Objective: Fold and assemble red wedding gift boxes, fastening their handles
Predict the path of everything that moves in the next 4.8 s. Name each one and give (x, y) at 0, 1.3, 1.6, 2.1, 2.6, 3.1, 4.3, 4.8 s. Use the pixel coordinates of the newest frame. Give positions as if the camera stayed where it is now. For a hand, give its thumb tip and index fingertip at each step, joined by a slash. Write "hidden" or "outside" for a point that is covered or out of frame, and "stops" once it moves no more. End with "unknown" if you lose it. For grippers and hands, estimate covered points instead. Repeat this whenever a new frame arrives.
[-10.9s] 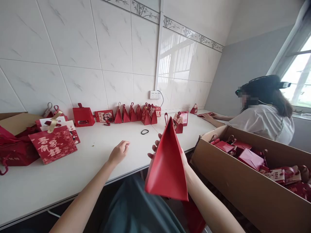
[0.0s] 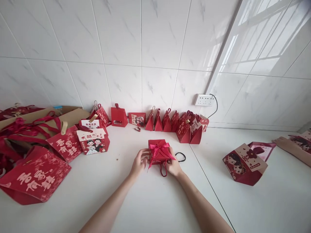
red hexagonal gift box with ribbon bow: (159, 152) (171, 135) (169, 132) (172, 134) stops
red floral gift box with red ribbon handle: (36, 177) (36, 177) (36, 177) (36, 177) (36, 182) (145, 178) (166, 178) (166, 179)
left hand: (148, 157)/(150, 150) (149, 161)/(152, 152) (150, 163)/(153, 154) (145, 160)/(148, 149) (30, 175)/(12, 174) (139, 174)/(139, 171) (165, 166)/(164, 174) (167, 168)/(165, 173)
right hand: (164, 163)/(162, 146) (165, 137)/(179, 130) (168, 135)/(177, 130) (151, 176)/(147, 169) (150, 178)/(148, 175) (164, 170)/(161, 156) (175, 166)/(168, 163) (174, 165)/(170, 166)

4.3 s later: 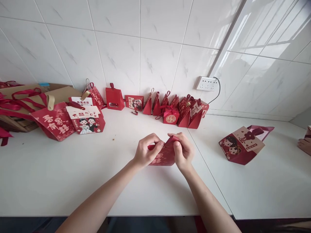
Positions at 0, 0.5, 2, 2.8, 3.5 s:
red floral gift box with red ribbon handle: (163, 153) (162, 154) (153, 154) stops
left hand: (162, 142)/(161, 150) (164, 143)/(162, 149) (156, 135)/(158, 137) (158, 135)/(157, 139) (154, 141)/(155, 139)
right hand: (173, 140)/(166, 138) (172, 140)/(168, 141) (161, 142)/(159, 143) (161, 142)/(160, 143) (161, 140)/(160, 140)

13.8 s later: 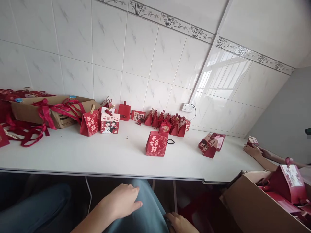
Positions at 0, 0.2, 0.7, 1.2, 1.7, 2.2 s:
left hand: (139, 199)/(135, 201) (146, 196)/(145, 195) (154, 138)/(158, 138) (157, 131)/(157, 133) (158, 135)/(164, 133) (159, 134)/(163, 132)

